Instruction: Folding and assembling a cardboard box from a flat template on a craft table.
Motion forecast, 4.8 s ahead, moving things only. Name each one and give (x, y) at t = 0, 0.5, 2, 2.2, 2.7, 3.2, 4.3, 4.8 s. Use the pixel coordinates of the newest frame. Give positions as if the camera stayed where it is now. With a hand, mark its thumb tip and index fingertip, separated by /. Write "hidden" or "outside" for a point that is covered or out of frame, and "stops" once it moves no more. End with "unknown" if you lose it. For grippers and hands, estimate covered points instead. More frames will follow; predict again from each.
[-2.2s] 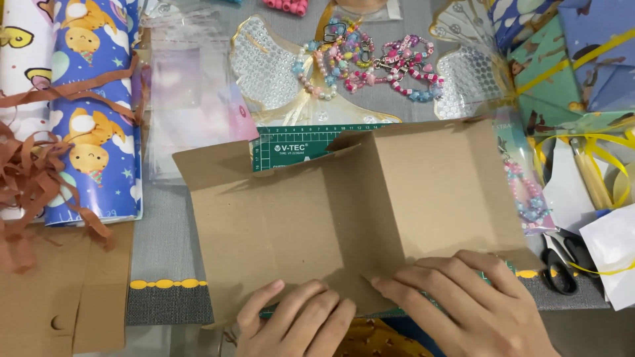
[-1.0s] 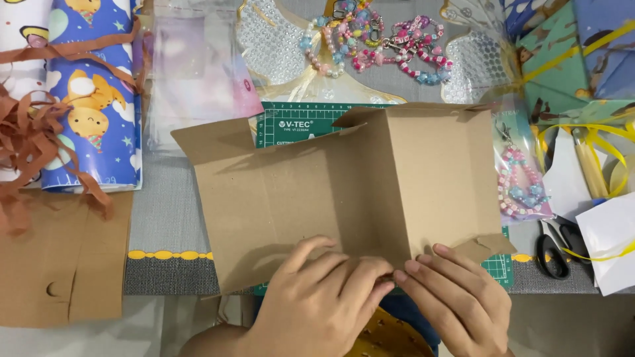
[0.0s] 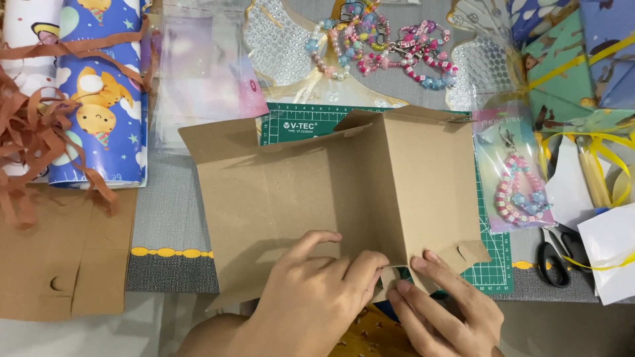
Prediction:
brown cardboard box with hinged lid: (352, 196) (351, 199) (380, 203) (377, 207) (378, 207) (404, 208) (409, 213) (405, 214)
left hand: (374, 258)/(368, 268) (365, 269)/(382, 265) (306, 282)/(288, 259) (275, 294)/(240, 247) (293, 304)/(285, 305) (322, 343)/(351, 299) (340, 345)/(346, 295) (307, 298)/(332, 317)
right hand: (390, 278)/(392, 292) (387, 285)/(391, 294) (418, 271)/(427, 258) (380, 293)/(380, 287) (354, 340)/(343, 310) (358, 321)/(344, 321) (351, 314)/(347, 325) (353, 314)/(346, 317)

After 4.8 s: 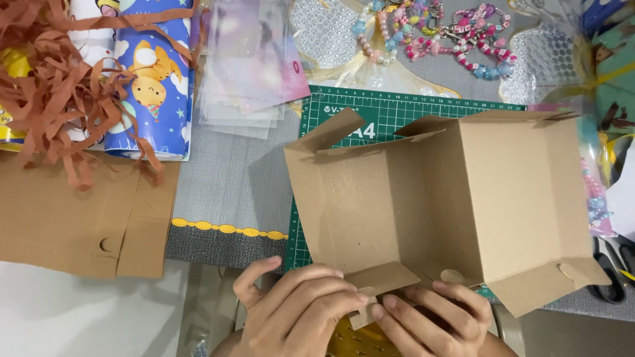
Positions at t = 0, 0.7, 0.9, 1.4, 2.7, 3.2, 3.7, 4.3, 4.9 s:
brown cardboard box with hinged lid: (449, 206) (454, 203) (454, 201) (455, 200) (393, 210) (389, 195) (369, 194) (362, 195) (356, 194)
left hand: (343, 281)/(365, 303) (350, 298)/(350, 295) (352, 298)/(350, 300) (341, 293)/(359, 307) (439, 344)/(461, 316) (429, 304)/(403, 252) (437, 269)/(429, 268) (481, 279)/(472, 263) (466, 272)/(457, 262)
right hand: (382, 305)/(375, 306) (369, 312)/(382, 282) (369, 307)/(380, 282) (390, 316)/(376, 294) (545, 253)/(552, 226) (452, 339)/(461, 328) (458, 283)/(466, 272) (485, 307)/(478, 294) (481, 279)/(496, 274)

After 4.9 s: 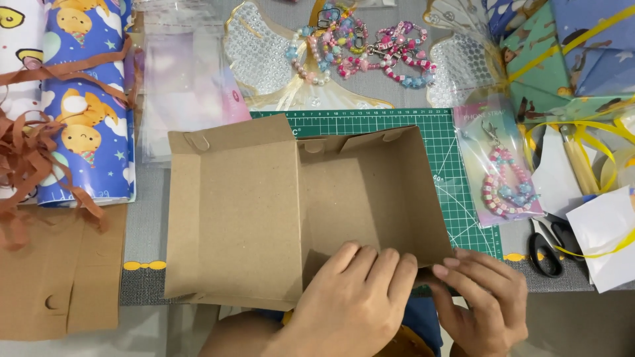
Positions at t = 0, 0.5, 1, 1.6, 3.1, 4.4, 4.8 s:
brown cardboard box with hinged lid: (303, 213) (306, 213) (308, 215) (309, 208) (311, 210) (300, 209) (310, 202)
left hand: (407, 275)/(401, 265) (400, 271)/(400, 267) (404, 272)/(404, 266) (397, 296)/(388, 295) (398, 315)/(390, 297) (255, 287)/(285, 286) (356, 320)/(357, 287)
right hand: (429, 277)/(441, 270) (444, 272)/(448, 270) (434, 275)/(443, 278) (468, 270)/(473, 268) (470, 283)/(461, 256) (440, 276)/(433, 283) (424, 270)/(424, 273)

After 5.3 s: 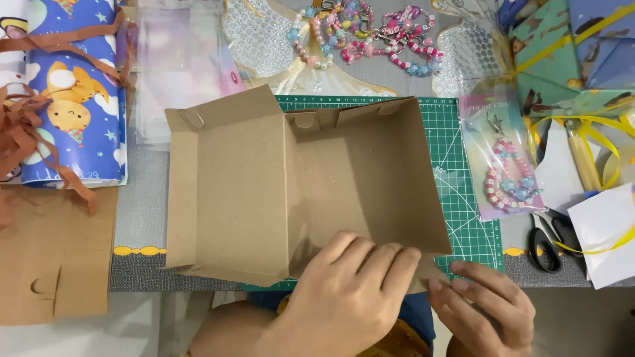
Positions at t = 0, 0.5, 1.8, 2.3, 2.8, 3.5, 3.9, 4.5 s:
brown cardboard box with hinged lid: (300, 190) (301, 191) (310, 198) (311, 200) (320, 201) (319, 197) (316, 202) (325, 204)
left hand: (408, 261)/(406, 255) (402, 261)/(394, 266) (420, 269)/(420, 276) (423, 275)/(422, 286) (419, 328)/(412, 297) (347, 306)/(334, 270) (335, 278)/(325, 299) (356, 270)/(339, 279)
right hand: (431, 278)/(439, 289) (426, 287)/(433, 291) (442, 318)/(457, 312) (447, 289)/(441, 301) (456, 280)/(500, 287) (398, 320)/(381, 295) (364, 318)/(347, 305) (363, 300)/(367, 303)

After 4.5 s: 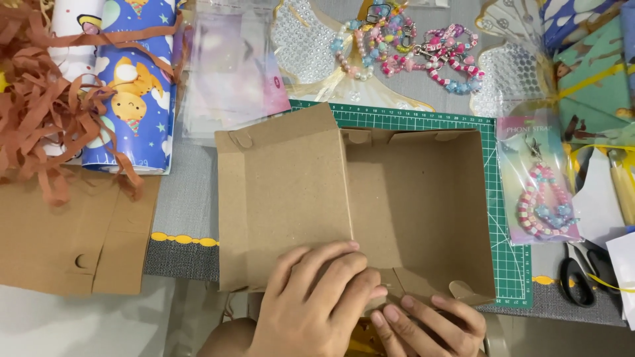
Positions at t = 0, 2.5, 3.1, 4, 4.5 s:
brown cardboard box with hinged lid: (352, 208) (402, 186) (404, 161) (347, 162) (336, 184)
left hand: (385, 275)/(366, 282) (353, 265)/(349, 241) (304, 190)/(280, 143) (270, 108)/(304, 65) (354, 250)/(365, 227)
right hand: (383, 307)/(387, 311) (599, 222)/(634, 205) (520, 217)/(519, 174) (514, 250)/(548, 254) (507, 227)/(510, 218)

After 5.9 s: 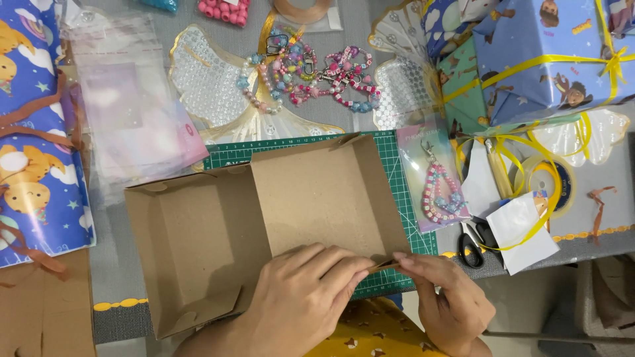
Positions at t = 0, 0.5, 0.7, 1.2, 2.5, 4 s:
brown cardboard box with hinged lid: (266, 226) (265, 226) (268, 222) (261, 225) (260, 225) (335, 223)
left hand: (366, 274)/(367, 266) (366, 283)/(372, 280) (377, 285)/(373, 284) (384, 279)/(376, 267) (366, 261)/(360, 269) (378, 305)/(370, 308)
right hand: (407, 266)/(405, 260) (424, 261)/(429, 247) (420, 266)/(432, 255) (397, 275)/(385, 275) (382, 287)/(382, 285) (485, 313)/(464, 285)

